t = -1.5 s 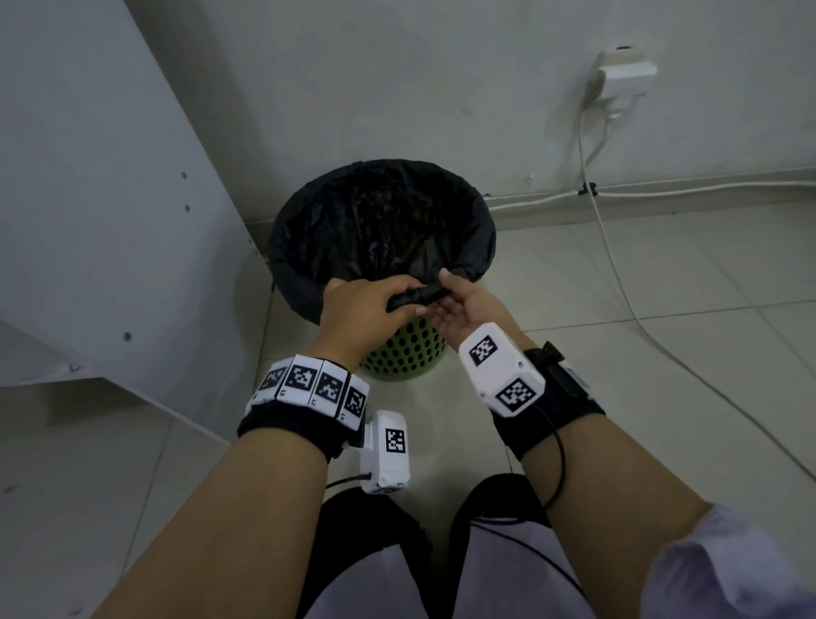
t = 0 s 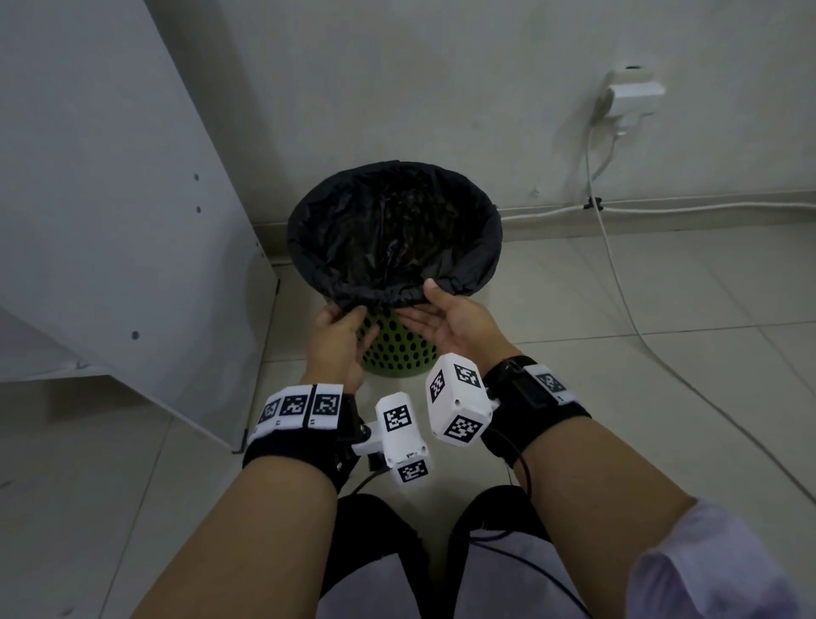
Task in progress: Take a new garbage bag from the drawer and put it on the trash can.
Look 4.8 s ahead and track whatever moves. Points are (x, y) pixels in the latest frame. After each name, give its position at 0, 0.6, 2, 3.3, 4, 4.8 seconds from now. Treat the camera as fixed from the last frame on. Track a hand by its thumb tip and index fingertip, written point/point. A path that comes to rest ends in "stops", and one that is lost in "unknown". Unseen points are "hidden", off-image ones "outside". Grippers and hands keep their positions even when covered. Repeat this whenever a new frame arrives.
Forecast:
left hand: (364, 309)/(357, 297) (353, 283)/(350, 281) (424, 294)/(417, 293) (429, 302)/(437, 278) (430, 300)/(435, 279) (361, 315)/(368, 297)
right hand: (423, 283)/(411, 290) (418, 287)/(406, 291) (442, 299)/(424, 300) (477, 274)/(462, 276) (462, 260)/(451, 268) (425, 313)/(411, 295)

